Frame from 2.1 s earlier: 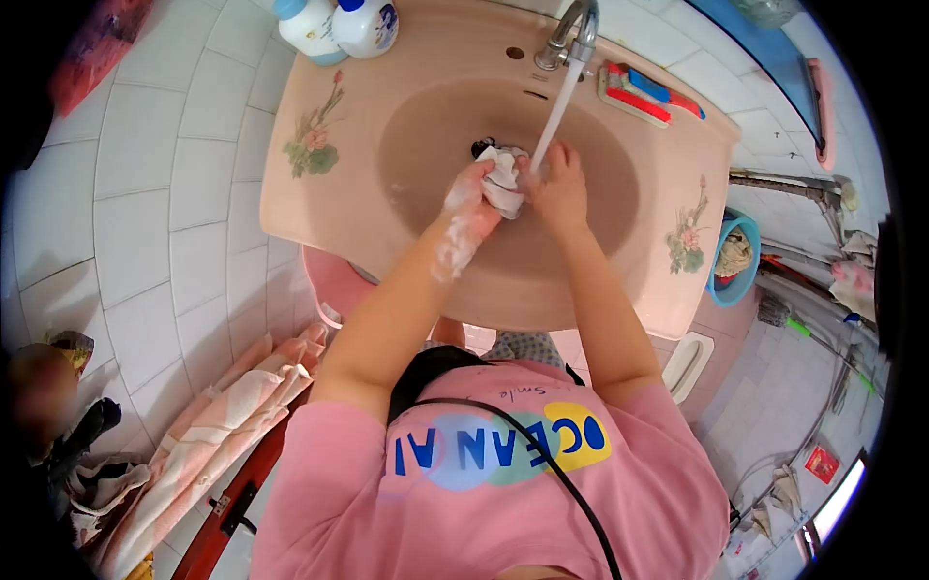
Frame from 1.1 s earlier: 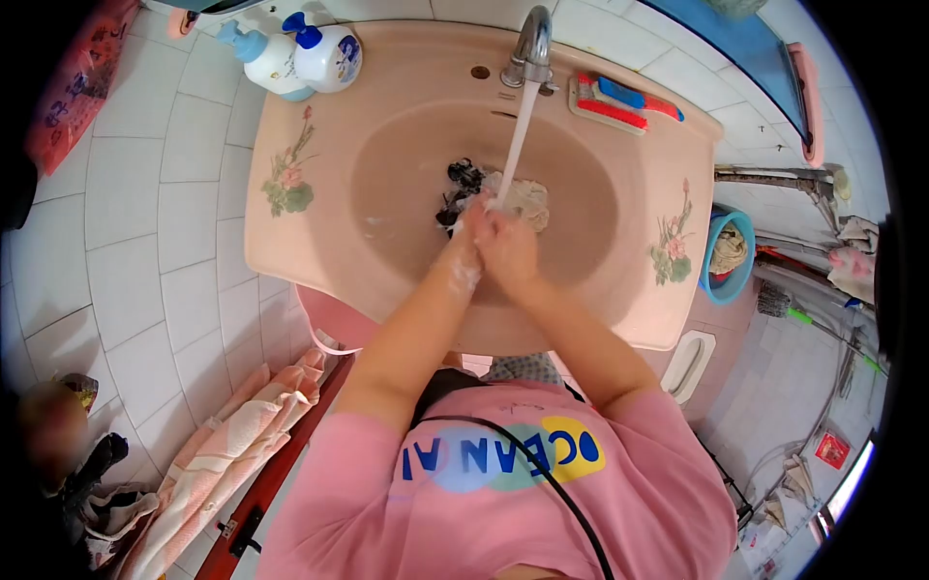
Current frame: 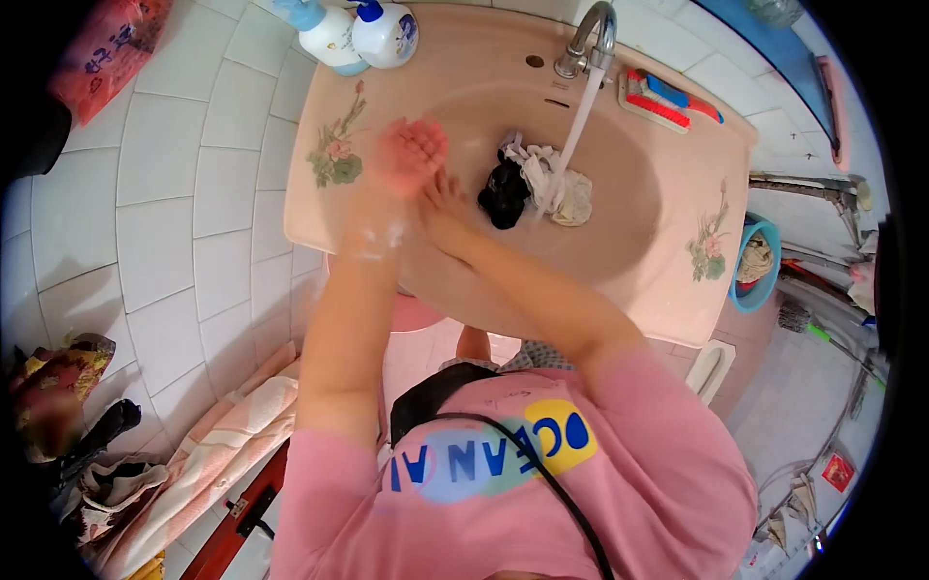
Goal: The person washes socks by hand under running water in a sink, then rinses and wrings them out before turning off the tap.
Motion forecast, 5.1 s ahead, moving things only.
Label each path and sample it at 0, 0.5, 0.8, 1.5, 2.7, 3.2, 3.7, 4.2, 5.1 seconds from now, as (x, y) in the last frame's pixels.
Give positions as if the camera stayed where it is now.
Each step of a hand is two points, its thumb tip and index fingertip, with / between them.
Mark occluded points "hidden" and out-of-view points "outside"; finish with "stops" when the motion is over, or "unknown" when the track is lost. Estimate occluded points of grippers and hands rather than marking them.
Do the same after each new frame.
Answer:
cream socks: (572, 199) (572, 199) (575, 177) (548, 211) (532, 240) (531, 220) hidden hidden hidden
black socks: (502, 196) (502, 196) (528, 163) (503, 190) (514, 197) (503, 178) (510, 205) (527, 176) (520, 180)
white and grey socks: (537, 170) (537, 170) (537, 170) (537, 170) hidden (514, 151) hidden hidden hidden
left hand: (404, 120)/(420, 123) (525, 163)/(537, 164) (520, 175)/(525, 178) (540, 179)/(551, 172) (517, 176)/(533, 178) (492, 170)/(498, 176) (500, 159)/(533, 159) (505, 170)/(513, 171) (520, 197)/(520, 187)
right hand: (422, 209)/(426, 175) (534, 196)/(531, 186) (552, 185)/(557, 159) (538, 189)/(546, 201) (520, 178)/(532, 186) (531, 193)/(538, 163) (499, 232)/(516, 225) (546, 182)/(560, 167) (516, 199)/(533, 175)

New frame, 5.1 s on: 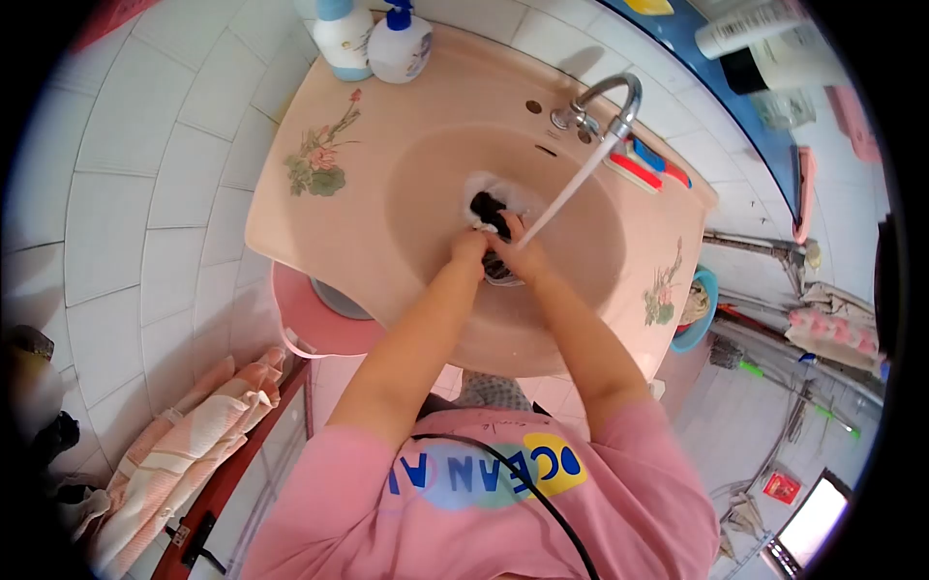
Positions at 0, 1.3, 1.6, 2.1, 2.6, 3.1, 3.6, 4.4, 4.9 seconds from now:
cream socks: hidden (497, 200) (488, 201) (484, 224) (480, 216) (480, 246) (482, 238) (476, 225) (489, 225)
black socks: (491, 217) (483, 238) (482, 243) (493, 273) (483, 240) (487, 254) (490, 269) (488, 243) (486, 242)
white and grey socks: hidden (474, 220) (477, 223) (484, 208) (490, 194) (498, 213) (480, 216) (485, 198) (516, 208)
left hand: (489, 234)/(489, 224) (461, 208)/(479, 218) (461, 212)/(480, 225) (483, 216)/(497, 222) (456, 212)/(454, 209) (465, 196)/(499, 210) (478, 213)/(496, 213) (464, 208)/(467, 213) (489, 207)/(501, 210)
right hand: (488, 237)/(505, 214) (507, 216)/(529, 191) (498, 225)/(512, 213) (493, 220)/(500, 224) (506, 222)/(521, 198) (478, 254)/(477, 245) (499, 210)/(499, 213) (505, 218)/(513, 203) (487, 222)/(494, 221)

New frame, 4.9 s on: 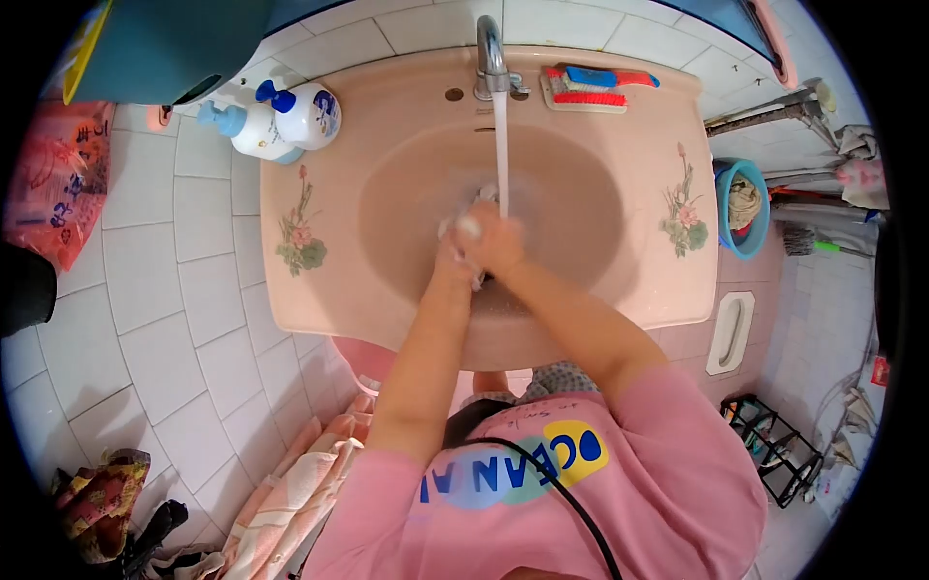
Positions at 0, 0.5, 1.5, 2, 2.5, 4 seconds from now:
cream socks: (467, 228) (465, 219) (461, 220) (457, 203) (501, 201) (486, 255)
black socks: (481, 241) (476, 242) (468, 244) (464, 245) (478, 230) (458, 189)
white and grey socks: (483, 200) (462, 193) (476, 235) (482, 254) (487, 198) (487, 198)
left hand: (465, 209)/(478, 205) (432, 218)/(454, 209) (454, 202)/(478, 203) (442, 226)/(438, 220) (440, 227)/(425, 228) (488, 204)/(504, 203)
right hand: (456, 229)/(466, 223) (486, 194)/(497, 170) (452, 236)/(460, 223) (473, 239)/(472, 207) (518, 220)/(515, 198) (470, 283)/(479, 263)

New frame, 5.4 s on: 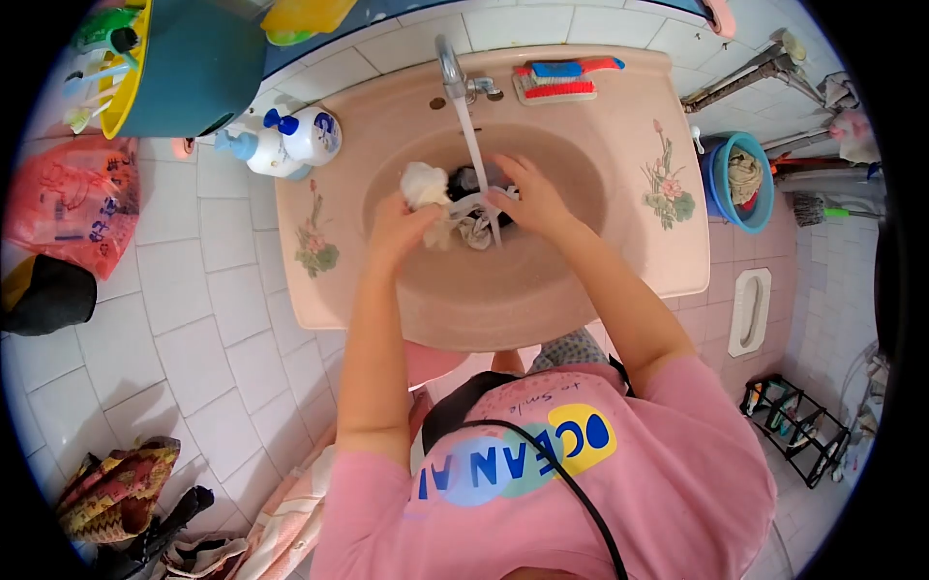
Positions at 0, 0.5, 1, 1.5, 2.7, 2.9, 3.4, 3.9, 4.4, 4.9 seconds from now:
cream socks: (425, 197) (470, 227) (481, 228) (489, 224) (487, 222) (481, 217) (501, 219) (635, 184) stops
black socks: (466, 187) (466, 187) (466, 187) (466, 187) (466, 187) (466, 187) (466, 187) (466, 187) (437, 188) (470, 200)
white and grey socks: (473, 222) (509, 194) (509, 194) (509, 194) (509, 194) (509, 194) (509, 194) (500, 202) (468, 223) (470, 214)
left hand: (431, 199)/(428, 191) (461, 186)/(492, 194) (466, 201)/(477, 202) (457, 189)/(484, 190) (459, 199)/(477, 191) (454, 198)/(478, 191) (483, 207)/(503, 206) (476, 243)/(466, 217) (443, 216)/(460, 230) (468, 217)/(485, 220)
right hand: (493, 195)/(504, 169) (452, 238)/(457, 232) (459, 232)/(470, 232) (478, 191)/(491, 200) (483, 187)/(481, 181) (464, 214)/(468, 204) (486, 195)/(495, 206) (607, 207)/(620, 167) (483, 214)/(477, 193) (452, 268)/(455, 255)

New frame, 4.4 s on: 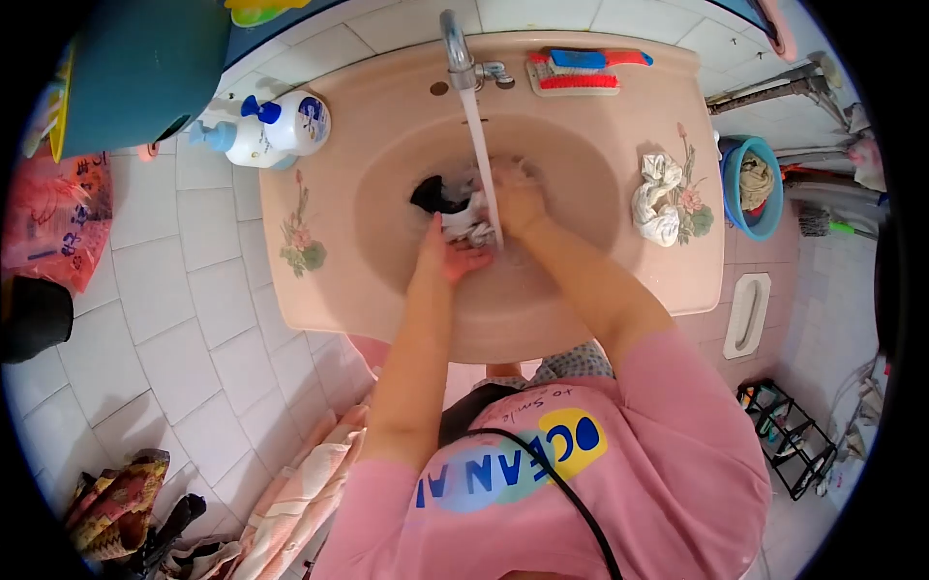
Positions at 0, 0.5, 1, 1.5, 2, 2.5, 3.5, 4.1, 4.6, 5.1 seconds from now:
black socks: (436, 196) (476, 223) (445, 223) (478, 249) (467, 226) (461, 205) (491, 267) (361, 277) stops
white and grey socks: (467, 220) (470, 214) (462, 240) (463, 237) (478, 244) (469, 219) (487, 254) (379, 270) (388, 271) (390, 275)
left hand: (441, 212)/(458, 226) (467, 214)/(486, 219) (441, 219)/(459, 226) (447, 213)/(474, 215) (441, 213)/(456, 207) (446, 211)/(465, 223) (465, 214)/(467, 220) (322, 261)/(330, 260) (332, 267)/(339, 273) (338, 272)/(340, 274)
right hand: (485, 212)/(479, 189) (449, 277)/(453, 262) (477, 213)/(480, 181) (437, 293)/(447, 279) (473, 210)/(480, 199) (488, 198)/(486, 176) (487, 206)/(475, 216) (490, 51)/(495, 55) (503, 178)/(492, 182) (510, 61)/(488, 63)

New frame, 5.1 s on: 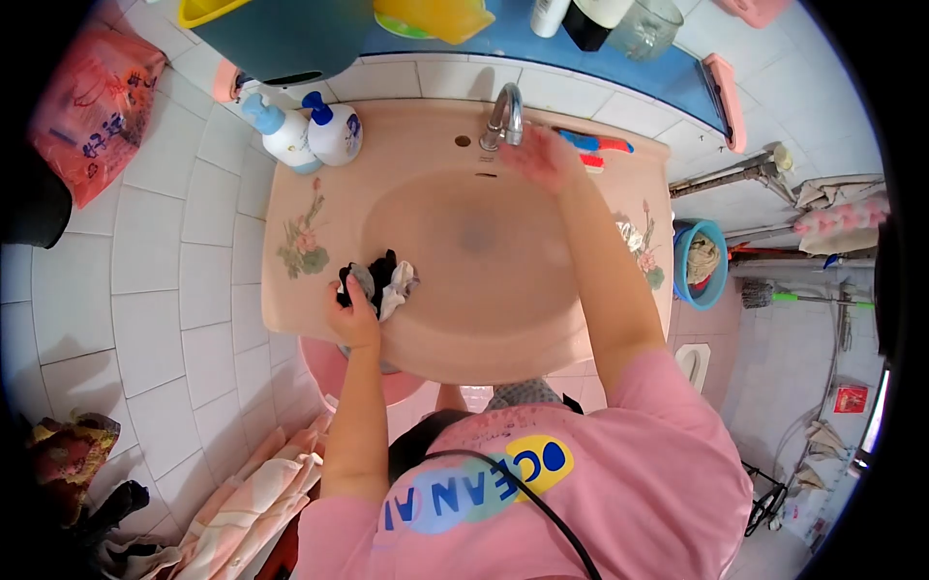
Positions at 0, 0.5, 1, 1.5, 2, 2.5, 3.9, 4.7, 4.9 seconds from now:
right hand: (534, 133)/(517, 130) (472, 254)/(473, 244) (489, 200)/(487, 180) (506, 88)/(490, 49) (479, 264)/(472, 247) (476, 235)/(483, 236) (463, 278)/(470, 241) (476, 275)/(473, 248) (475, 261)/(478, 239)

